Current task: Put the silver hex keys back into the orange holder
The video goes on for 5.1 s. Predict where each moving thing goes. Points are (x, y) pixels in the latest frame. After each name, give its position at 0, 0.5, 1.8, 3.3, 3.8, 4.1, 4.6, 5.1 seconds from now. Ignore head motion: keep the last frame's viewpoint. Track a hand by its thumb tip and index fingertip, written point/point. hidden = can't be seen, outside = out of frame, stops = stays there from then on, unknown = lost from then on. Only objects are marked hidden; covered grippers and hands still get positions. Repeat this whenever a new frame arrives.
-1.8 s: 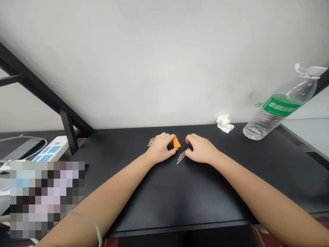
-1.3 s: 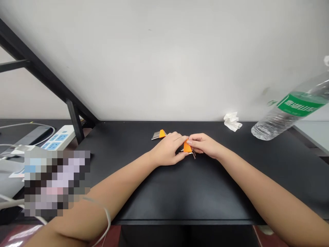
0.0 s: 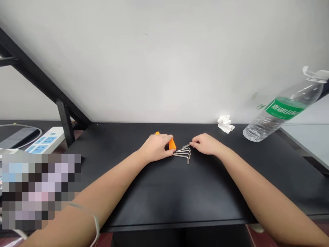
largest silver hex key: (182, 156) (182, 156) (182, 156) (175, 145) stops
large silver hex key: (182, 154) (182, 154) (182, 154) (182, 154) (182, 154) (182, 154) (179, 144) (176, 143)
left hand: (174, 150)/(171, 143) (171, 146)/(169, 140) (171, 145)/(169, 139) (168, 148)/(171, 137) (169, 147)/(173, 136) (167, 146)/(172, 135) (167, 147)/(171, 137) (170, 148)/(173, 137)
right hand: (190, 144)/(198, 149) (191, 143)/(190, 145) (187, 158)/(186, 156) (183, 148)/(182, 152) (186, 151)/(186, 154) (188, 152)/(188, 154) (190, 148)/(191, 151) (189, 147)/(189, 152)

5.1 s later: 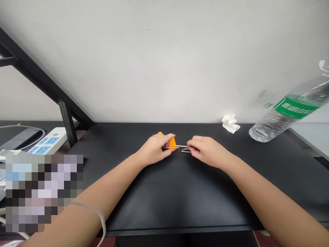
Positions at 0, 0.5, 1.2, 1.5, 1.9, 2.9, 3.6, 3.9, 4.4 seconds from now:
orange hex key holder: (172, 143) (172, 144) (175, 148) (174, 146) (175, 145) (173, 143) (175, 146) stops
largest silver hex key: (177, 149) (178, 150) hidden hidden hidden (178, 150) (180, 153) (183, 157) (179, 157)
large silver hex key: (181, 146) (182, 146) (180, 151) (179, 150) hidden hidden (180, 151) (183, 154) hidden
medium-large silver hex key: (186, 152) (186, 152) hidden hidden hidden (185, 144) (184, 148) (185, 149) (180, 151)
left hand: (172, 149)/(176, 138) (173, 149)/(176, 139) (176, 151)/(180, 143) (174, 149)/(177, 139) (174, 149)/(178, 137) (172, 148)/(177, 138) (174, 150)/(178, 141) (177, 153)/(182, 143) (177, 151)/(181, 142)
right hand: (192, 148)/(193, 153) (193, 147)/(194, 152) (177, 148)/(183, 151) (179, 150)/(181, 154) (179, 147)/(180, 148) (195, 150)/(194, 152) (193, 151)/(192, 155) (187, 150)/(188, 153) (180, 149)/(182, 148)

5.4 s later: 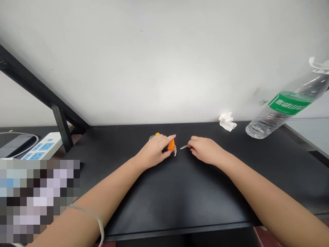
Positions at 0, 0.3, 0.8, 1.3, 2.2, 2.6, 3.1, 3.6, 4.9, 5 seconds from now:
orange hex key holder: (171, 145) (170, 143) (170, 145) (171, 147) (174, 149) (174, 151) (173, 148) stops
medium silver hex key: (184, 148) (184, 148) (183, 144) (179, 147) (177, 151) (178, 151) (178, 150) (178, 149) hidden hidden
left hand: (169, 148)/(176, 136) (168, 149)/(172, 138) (169, 150)/(174, 138) (171, 151)/(175, 141) (175, 152)/(177, 144) (175, 153)/(178, 144) (177, 154)/(176, 141) (173, 151)/(176, 140) (171, 153)/(174, 141) (170, 152)/(174, 141)
right hand: (194, 148)/(192, 151) (192, 147)/(192, 150) (192, 146)/(192, 149) (188, 150)/(187, 152) (173, 151)/(179, 152) (175, 156)/(177, 155) (174, 156)/(175, 156) (176, 153)/(177, 156) (190, 153)/(188, 155) (190, 152)/(188, 154)

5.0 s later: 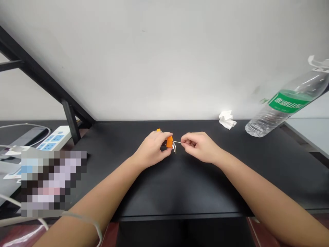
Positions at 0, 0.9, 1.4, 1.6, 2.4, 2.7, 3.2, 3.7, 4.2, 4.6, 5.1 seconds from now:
orange hex key holder: (170, 141) (173, 148) (170, 149) (163, 152) (169, 158) (169, 157) (163, 161) (164, 150) (168, 152) stops
largest silver hex key: (175, 150) (179, 157) (175, 158) (168, 163) (171, 171) (171, 169) (166, 173) (170, 159) hidden hidden hidden
medium-small silver hex key: (177, 142) (177, 147) (175, 148) (168, 152) hidden hidden hidden hidden hidden hidden hidden
small silver hex key: hidden hidden hidden hidden (184, 139) (184, 139) (185, 142) (177, 144) (175, 150) stops
left hand: (169, 146)/(173, 136) (173, 151)/(176, 143) (169, 153)/(173, 144) (163, 156)/(168, 146) (168, 164)/(175, 154) (168, 161)/(176, 151) (163, 167)/(168, 155) (164, 154)/(168, 144) (167, 157)/(170, 146) stops
right hand: (186, 146)/(184, 148) (177, 145)/(179, 145) (175, 142)/(179, 146) (173, 144)/(176, 148) (188, 141)/(187, 142) (192, 142)/(192, 142) (192, 143)/(193, 146) (186, 149)/(185, 149) (181, 153)/(181, 154) stops

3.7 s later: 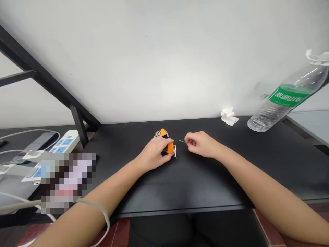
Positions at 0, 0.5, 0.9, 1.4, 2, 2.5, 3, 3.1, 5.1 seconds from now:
largest silver hex key: (176, 156) hidden hidden hidden hidden hidden hidden hidden (167, 152)
small silver hex key: (182, 141) (181, 147) (181, 147) (180, 146) (179, 147) (178, 146) hidden hidden (171, 145)
smartphone with lit screen: (72, 178) (72, 178) (72, 178) (72, 178) (72, 178) (72, 178) (72, 178) (72, 178) (81, 170)
left hand: (170, 152)/(174, 142) (173, 154)/(175, 143) (174, 154)/(176, 144) (174, 153)/(176, 143) (175, 154)/(178, 146) (173, 151)/(176, 144) (174, 150)/(176, 143) (173, 150)/(175, 143) (99, 152)/(84, 144)
right hand: (191, 146)/(189, 146) (187, 150)/(187, 151) (185, 149)/(185, 151) (187, 148)/(186, 150) (176, 144)/(181, 147) (176, 144)/(182, 152) (174, 144)/(182, 151) (173, 144)/(180, 151) (174, 152)/(172, 155)

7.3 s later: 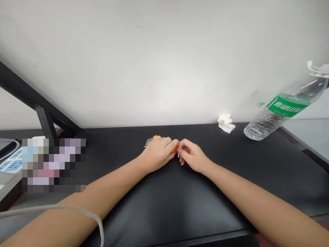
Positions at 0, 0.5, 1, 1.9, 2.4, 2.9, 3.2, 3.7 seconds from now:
orange hex key holder: (175, 149) (173, 145) (174, 146) (174, 148) (177, 150) (177, 152) (182, 149) (195, 139)
left hand: (175, 149)/(177, 143) (172, 148)/(179, 137) (173, 149)/(180, 140) (174, 150)/(181, 141) (175, 151)/(184, 144) (175, 152)/(184, 143) (177, 155)/(181, 141) (157, 147)/(156, 136)
right hand: (177, 150)/(180, 152) (192, 145)/(190, 145) (191, 148)/(189, 149) (189, 148)/(188, 150) (182, 142)/(184, 145) (177, 147)/(181, 149) (183, 147)/(182, 148) (191, 138)/(189, 135)

